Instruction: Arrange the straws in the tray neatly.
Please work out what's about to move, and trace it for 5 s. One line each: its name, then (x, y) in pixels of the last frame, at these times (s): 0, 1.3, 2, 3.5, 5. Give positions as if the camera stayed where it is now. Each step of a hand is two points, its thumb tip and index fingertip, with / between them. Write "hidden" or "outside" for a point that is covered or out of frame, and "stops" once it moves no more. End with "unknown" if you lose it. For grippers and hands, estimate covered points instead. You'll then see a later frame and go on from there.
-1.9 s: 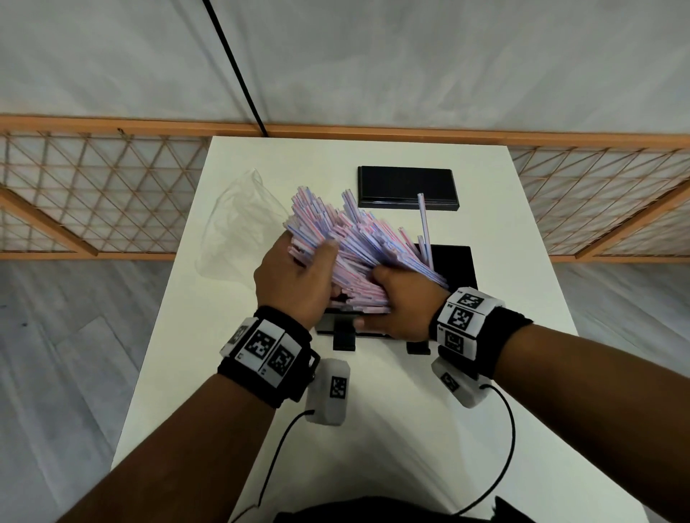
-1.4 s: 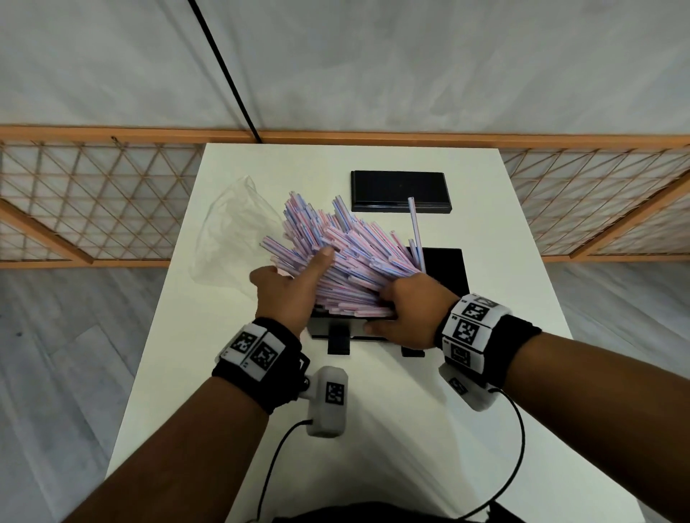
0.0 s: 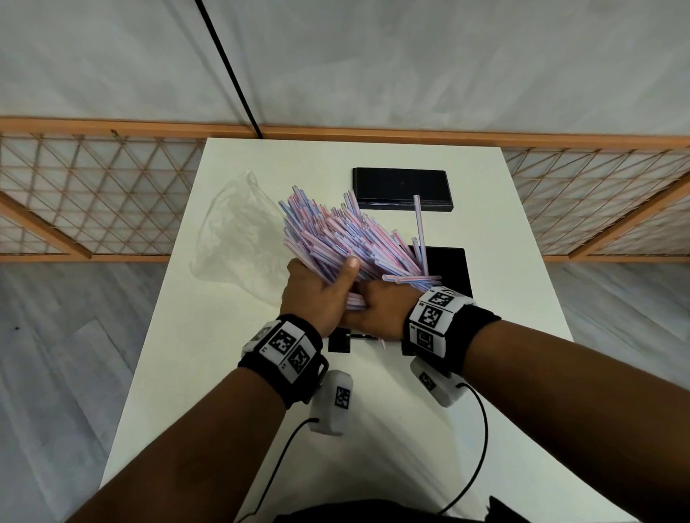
bundle of pink and blue striped straws: (345, 246) (341, 253) (346, 258) (343, 256) (338, 260)
left hand: (358, 255)/(320, 255) (321, 241)/(318, 265) (326, 210)/(316, 226) (323, 224)/(302, 214) (301, 205)/(290, 231)
right hand: (333, 319)/(344, 306) (372, 285)/(387, 269) (393, 269)/(397, 248) (391, 292)/(407, 276) (372, 301)/(397, 309)

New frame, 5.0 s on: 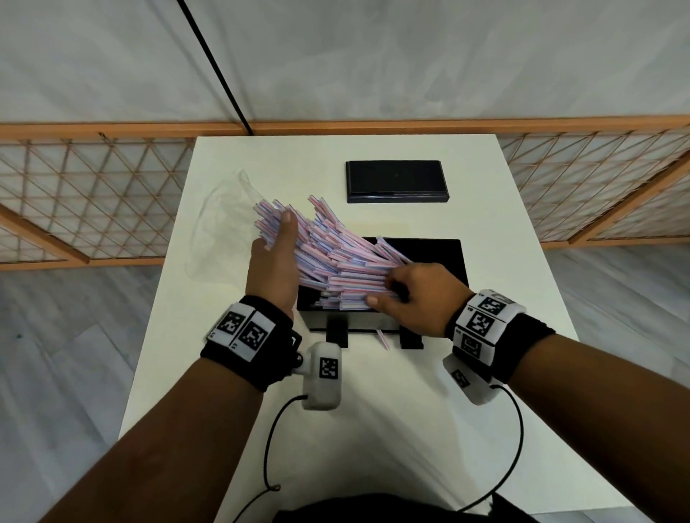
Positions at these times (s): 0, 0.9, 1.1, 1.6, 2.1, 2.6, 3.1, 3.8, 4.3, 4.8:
left hand: (289, 203)/(282, 229) (291, 220)/(287, 235) (300, 220)/(296, 230) (311, 231)/(285, 225) (308, 238)/(299, 252) (324, 238)/(309, 246) (330, 236)/(309, 237) (311, 229)/(298, 243) (320, 233)/(304, 241) (325, 231)/(300, 231)
right hand: (367, 298)/(394, 304) (335, 311)/(345, 292) (339, 312)/(351, 305) (336, 305)/(358, 296) (360, 319)/(383, 307) (336, 315)/(362, 310) (344, 330)/(350, 279) (356, 325)/(373, 304) (348, 334)/(364, 311) (345, 331)/(343, 293)

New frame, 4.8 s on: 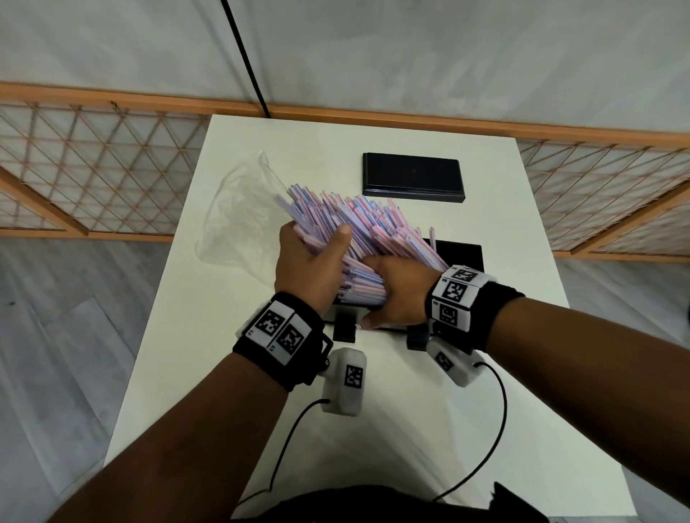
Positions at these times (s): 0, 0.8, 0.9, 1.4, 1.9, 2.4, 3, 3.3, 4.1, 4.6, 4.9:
bundle of pink and blue striped straws: (355, 237) (362, 243) (360, 245) (360, 237) (357, 244) (358, 238) (361, 235) (362, 237) (365, 242) (362, 239) (370, 230)
left hand: (351, 222)/(321, 220) (338, 218)/(316, 224) (336, 215)/(326, 228) (349, 224)/(328, 210) (325, 217)/(292, 220) (357, 222)/(329, 229) (357, 219)/(349, 224) (363, 228)/(331, 228) (333, 216)/(328, 231) (329, 226)/(319, 220) (349, 233)/(332, 225)
right hand: (359, 325)/(359, 286) (352, 316)/(382, 301) (350, 320)/(378, 303) (359, 323)/(360, 283) (370, 316)/(383, 284) (355, 314)/(385, 294) (355, 323)/(352, 273) (344, 309)/(366, 278) (354, 303)/(377, 296) (340, 299)/(354, 293) (347, 289)/(376, 275)

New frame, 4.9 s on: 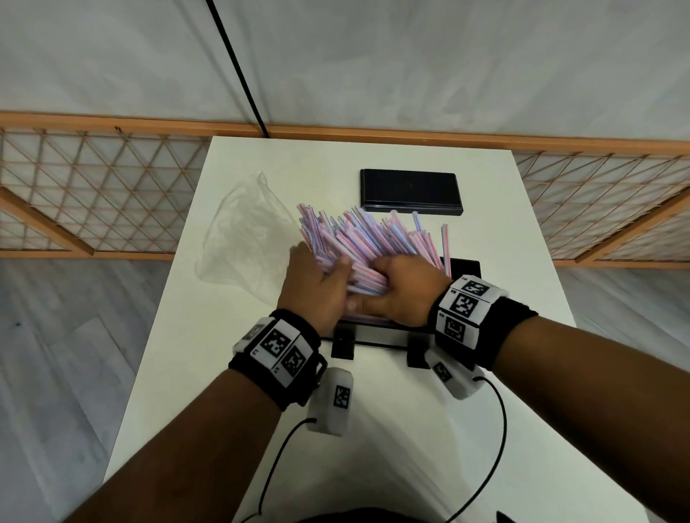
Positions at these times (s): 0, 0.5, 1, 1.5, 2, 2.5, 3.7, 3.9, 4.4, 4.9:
bundle of pink and blue striped straws: (365, 248) (367, 268) (366, 258) (362, 259) (358, 265) (358, 272) (357, 264) (353, 263) (354, 276) (365, 282)
left hand: (345, 251)/(328, 243) (335, 242)/(337, 257) (344, 233)/(329, 247) (333, 242)/(320, 238) (330, 242)/(325, 254) (349, 239)/(332, 225) (356, 221)/(347, 216) (336, 228)/(338, 219) (294, 213)/(284, 215) (305, 217)/(297, 226)
right hand: (343, 308)/(373, 293) (376, 339)/(388, 316) (340, 315)/(361, 310) (336, 325)/(356, 307) (369, 310)/(396, 315) (385, 306)/(413, 282) (359, 298)/(385, 270) (351, 290)/(374, 262) (390, 312)/(405, 277) (470, 255)/(480, 247)

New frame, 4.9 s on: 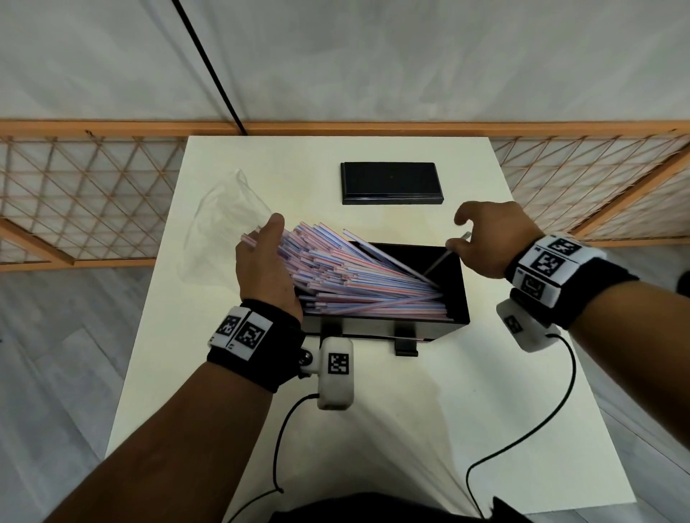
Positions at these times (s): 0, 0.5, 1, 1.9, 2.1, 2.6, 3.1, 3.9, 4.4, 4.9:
bundle of pink and blue striped straws: (347, 274) (347, 274) (335, 272) (337, 266) (336, 264) (338, 264) (343, 256) stops
left hand: (282, 212)/(277, 222) (287, 215)/(280, 224) (281, 208)/(278, 221) (274, 215)/(278, 232) (279, 213)/(278, 224) (288, 219)/(289, 235) (304, 226)/(276, 237) (298, 220)/(293, 236) (315, 223)/(297, 233) (332, 236)/(302, 242)
right hand: (449, 242)/(458, 234) (366, 241)/(361, 223) (369, 296)/(379, 270) (356, 328)/(384, 313) (343, 324)/(367, 308) (327, 319)/(352, 303) (323, 311)/(357, 285) (340, 327)/(357, 307) (337, 328)/(350, 306) (332, 329)/(347, 285)

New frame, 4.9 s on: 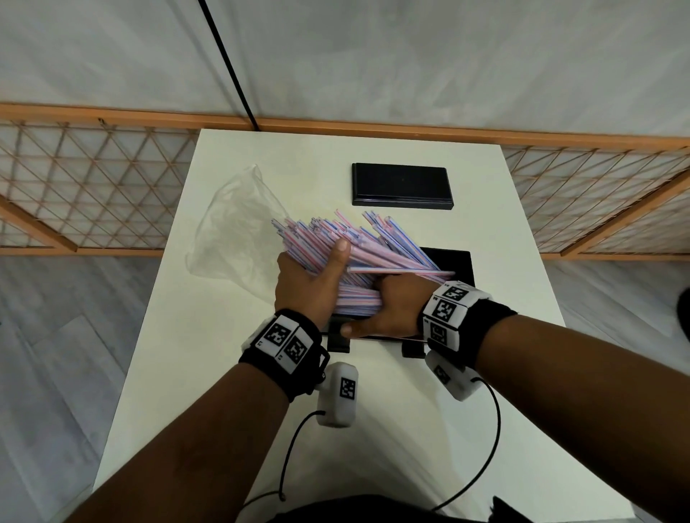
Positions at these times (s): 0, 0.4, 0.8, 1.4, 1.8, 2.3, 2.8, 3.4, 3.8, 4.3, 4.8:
bundle of pink and blue striped straws: (357, 259) (356, 266) (359, 265) (354, 266) (355, 269) (350, 268) (351, 265) (353, 260) (347, 266) (344, 267) (361, 277)
left hand: (348, 237)/(314, 241) (321, 232)/(313, 240) (322, 241)/(317, 254) (326, 239)/(305, 239) (329, 241)/(305, 233) (324, 233)/(308, 234) (327, 233)/(313, 239) (329, 227)/(325, 255) (301, 211)/(294, 225) (293, 215)/(295, 240) (321, 237)/(301, 234)
right hand: (341, 329)/(356, 285) (394, 334)/(411, 317) (379, 337)/(389, 319) (373, 338)/(395, 323) (381, 326)/(407, 311) (375, 320)/(396, 295) (359, 311)/(387, 306) (363, 291)/(374, 278) (364, 315)/(371, 283) (365, 298)/(382, 283) (458, 282)/(508, 309)

